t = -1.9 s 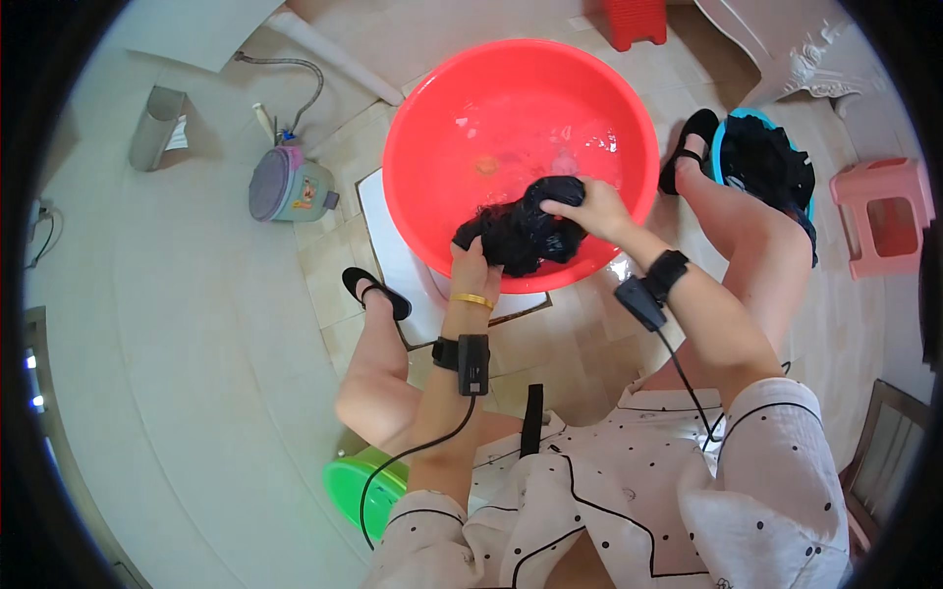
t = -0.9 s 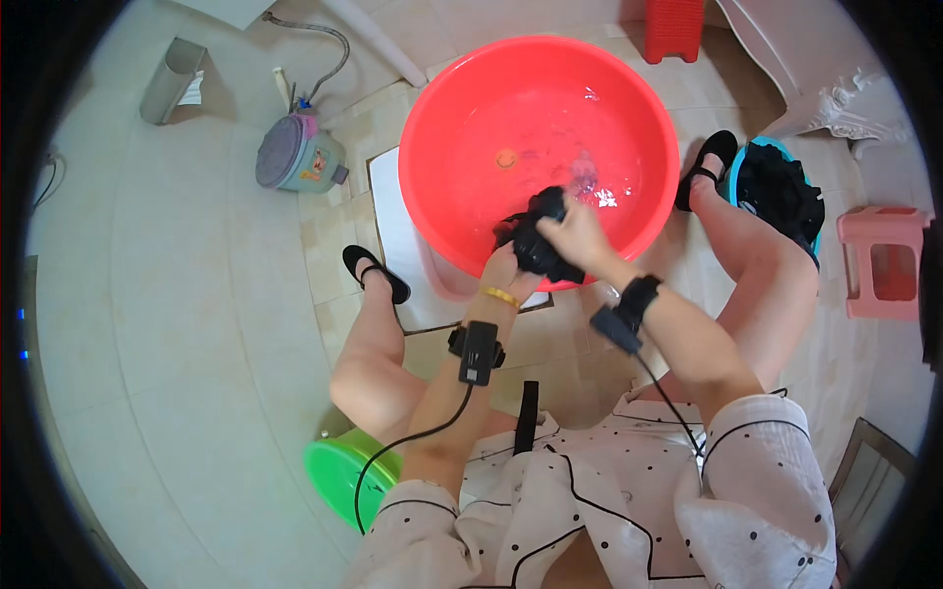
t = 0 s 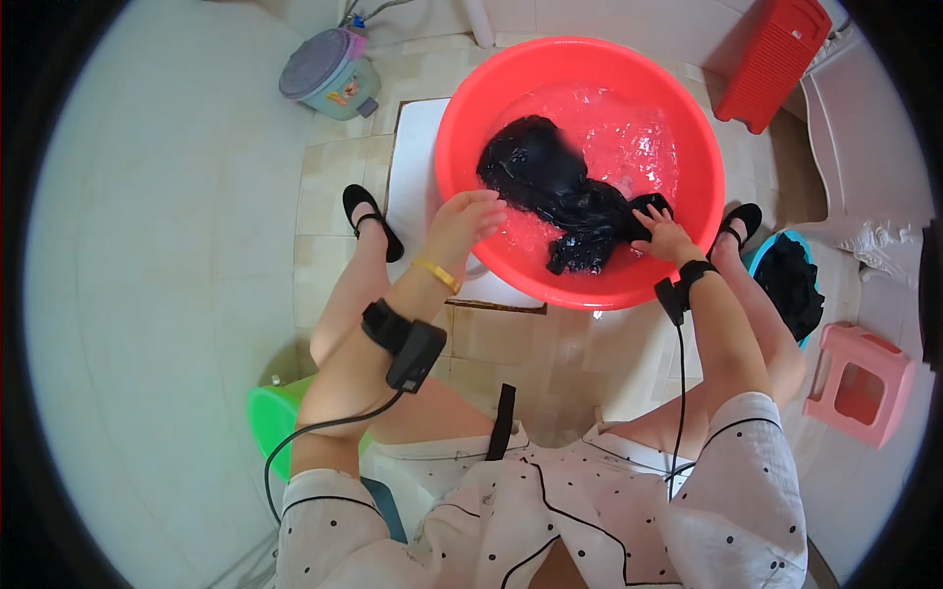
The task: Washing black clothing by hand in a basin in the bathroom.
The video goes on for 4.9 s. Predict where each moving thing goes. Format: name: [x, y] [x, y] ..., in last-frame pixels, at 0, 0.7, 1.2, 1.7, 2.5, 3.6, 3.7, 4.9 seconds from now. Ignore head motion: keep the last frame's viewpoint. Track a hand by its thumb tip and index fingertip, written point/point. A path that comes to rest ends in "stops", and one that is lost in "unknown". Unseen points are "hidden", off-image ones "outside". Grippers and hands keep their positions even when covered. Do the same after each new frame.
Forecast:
black trousers: [567, 194] [554, 200] [580, 204] [639, 116] [613, 174] [614, 109] [610, 112] [564, 200]
left hand: [486, 199]/[493, 193] [500, 202]/[513, 199] [481, 164]/[495, 161] [473, 160]/[488, 158] [489, 162]/[506, 160] [511, 178]/[498, 157] [510, 177]/[498, 156] [502, 195]/[504, 159]
right hand: [636, 247]/[638, 211] [608, 235]/[615, 210] [627, 185]/[633, 162] [695, 24]/[707, 29] [615, 245]/[611, 210] [711, 27]/outside [702, 34]/[691, 8] [607, 175]/[590, 164]

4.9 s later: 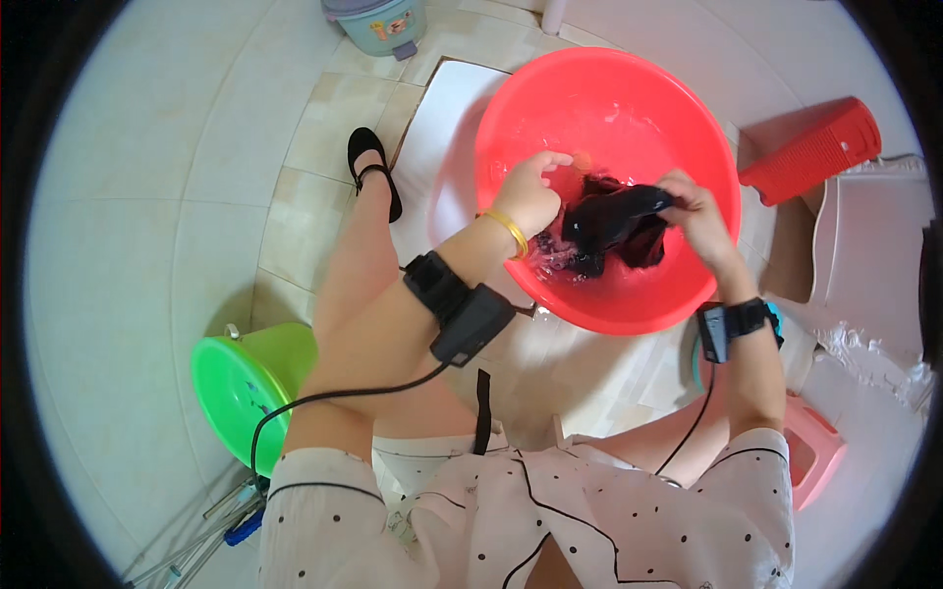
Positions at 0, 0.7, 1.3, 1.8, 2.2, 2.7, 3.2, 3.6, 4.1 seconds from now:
black trousers: [611, 224] [604, 229] [584, 226] [603, 246] [591, 255] [774, 130] [839, 120] [733, 223] [670, 234]
left hand: [556, 200]/[567, 163] [587, 216]/[585, 207] [595, 226]/[588, 216] [587, 249]/[574, 241] [494, 189]/[488, 187] unknown
right hand: [658, 216]/[649, 200] [610, 236]/[638, 202] [625, 261]/[613, 249] [628, 274]/[626, 259] [672, 286]/[682, 273] unknown

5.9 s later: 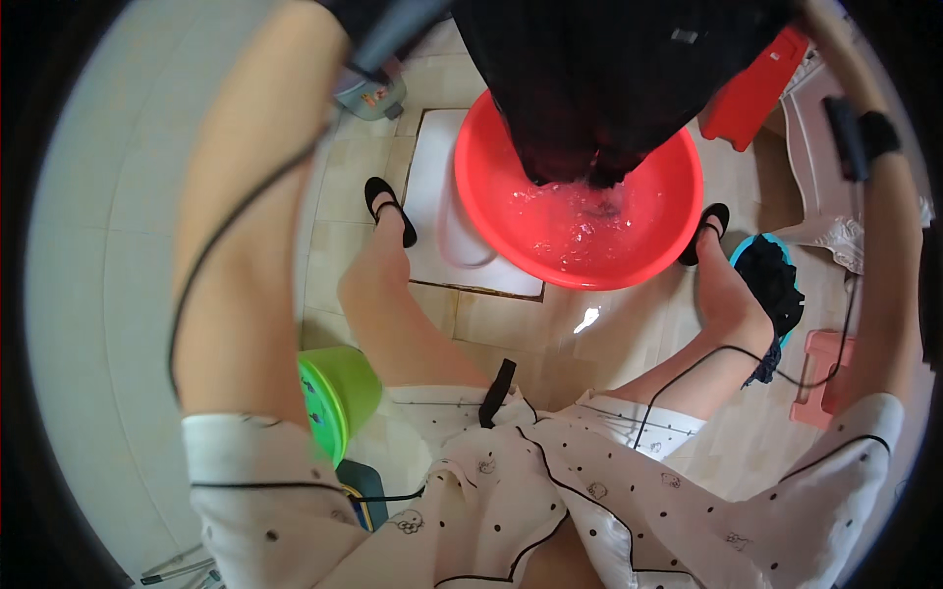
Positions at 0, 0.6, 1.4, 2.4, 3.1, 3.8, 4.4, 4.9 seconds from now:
black trousers: [604, 81] [581, 194] [584, 217] [599, 104] [694, 59] [597, 197] stops
left hand: outside [556, 248]/[556, 232] [540, 255]/[534, 256] [595, 109]/[540, 50] [640, 147]/[633, 134] [551, 220]/[539, 198] [544, 220]/[527, 203] [582, 176]/[576, 159]
right hand: outside [610, 254]/[601, 250] [631, 270]/[622, 270] outside unknown

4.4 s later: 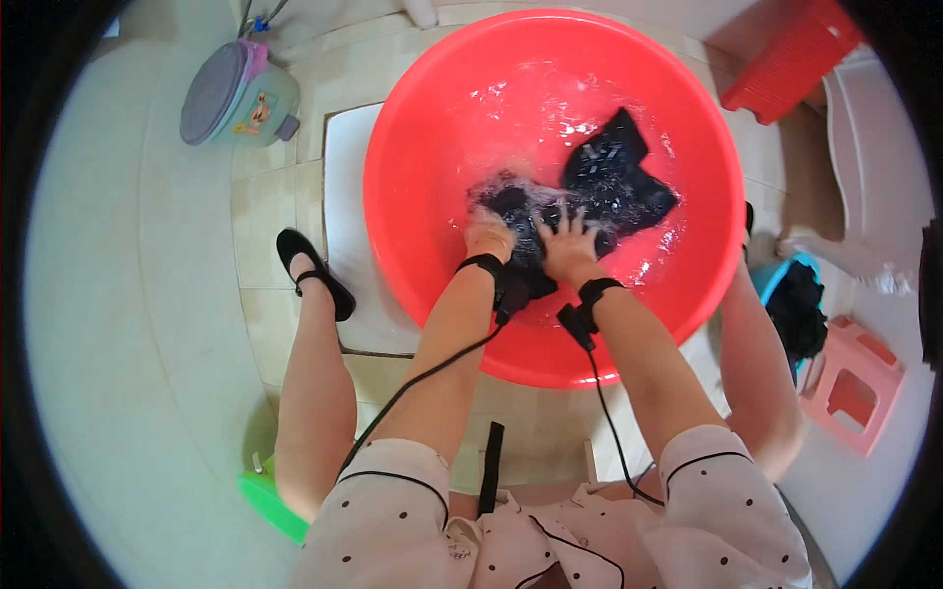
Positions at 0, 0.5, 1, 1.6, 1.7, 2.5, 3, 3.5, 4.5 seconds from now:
black trousers: [575, 203] [593, 269] [651, 291] [589, 315] [611, 375] [618, 332] [617, 366] [614, 414] [608, 320]
left hand: [511, 234]/[485, 210] [577, 253]/[566, 220] [675, 348]/[674, 302] [510, 311]/[539, 306] [493, 319]/[575, 301] [577, 349]/[645, 361] [552, 389]/[591, 385] [467, 404]/[579, 414] [575, 359]/[567, 311]
right hand: [545, 264]/[536, 215] [593, 300]/[597, 246] [609, 314]/[662, 223] [615, 327]/[632, 290] [650, 458]/[677, 425] [705, 275]/[626, 266] [717, 306]/[631, 280] [753, 308]/[692, 276] [606, 274]/[637, 234]

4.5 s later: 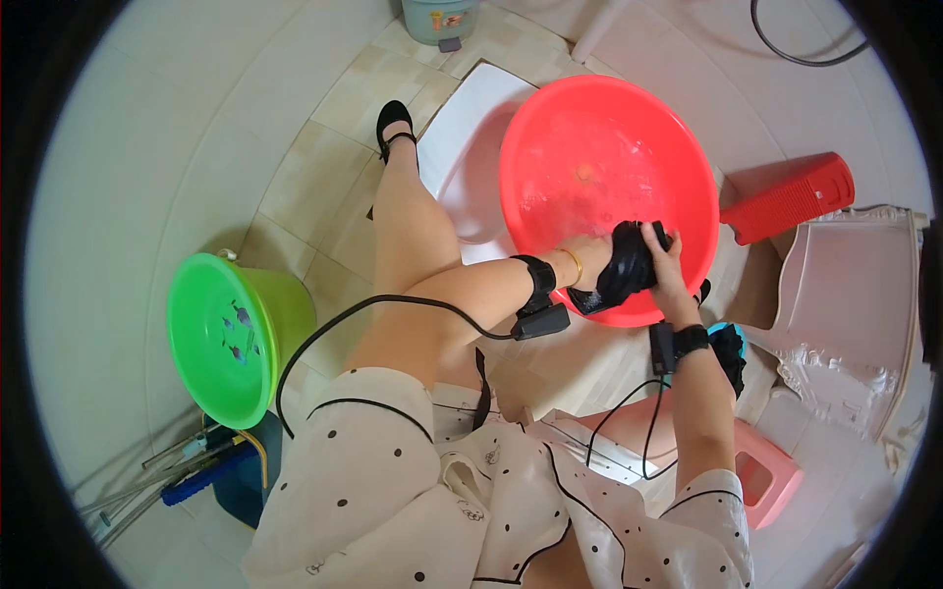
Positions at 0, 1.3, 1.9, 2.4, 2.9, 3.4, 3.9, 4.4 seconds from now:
black trousers: [626, 265] [699, 207] [771, 274] [700, 292] [716, 249] [682, 247] [647, 263] [618, 268]
left hand: [594, 283]/[601, 250] [696, 207]/[683, 142] [661, 266]/[694, 265] [601, 319]/[625, 318] [655, 304]/[678, 301] [645, 332]/[658, 324] [624, 348]/[629, 341] [600, 334]/[607, 325]
right hand: [646, 225]/[656, 229] [733, 196]/[709, 189] [695, 186]/[676, 187] [598, 216]/[596, 202] [669, 187]/[652, 189] [674, 199]/[669, 200] [631, 220]/[632, 221] [612, 225]/[613, 217]

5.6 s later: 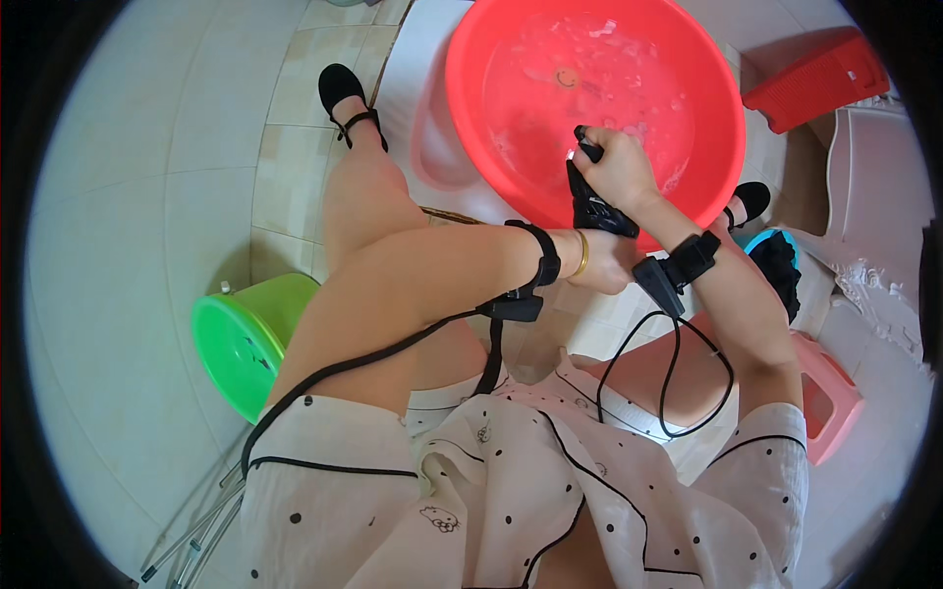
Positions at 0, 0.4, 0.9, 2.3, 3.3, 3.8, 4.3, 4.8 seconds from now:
black trousers: [597, 203] [593, 207] [600, 189] [768, 278] stops
left hand: [610, 272]/[613, 268] [608, 276]/[606, 266] [604, 265]/[604, 258] [517, 171]/[524, 170] [509, 191]/[514, 189] [547, 232]/[547, 225] [515, 180]/[504, 184] [503, 166]/[497, 165]
right hand: [582, 154]/[585, 137] [577, 157]/[582, 146] [592, 135]/[604, 132] [843, 439]/[843, 408] [775, 570]/[762, 565] [805, 480]/[807, 468] [756, 248]/[743, 232] [660, 210]/[653, 206]

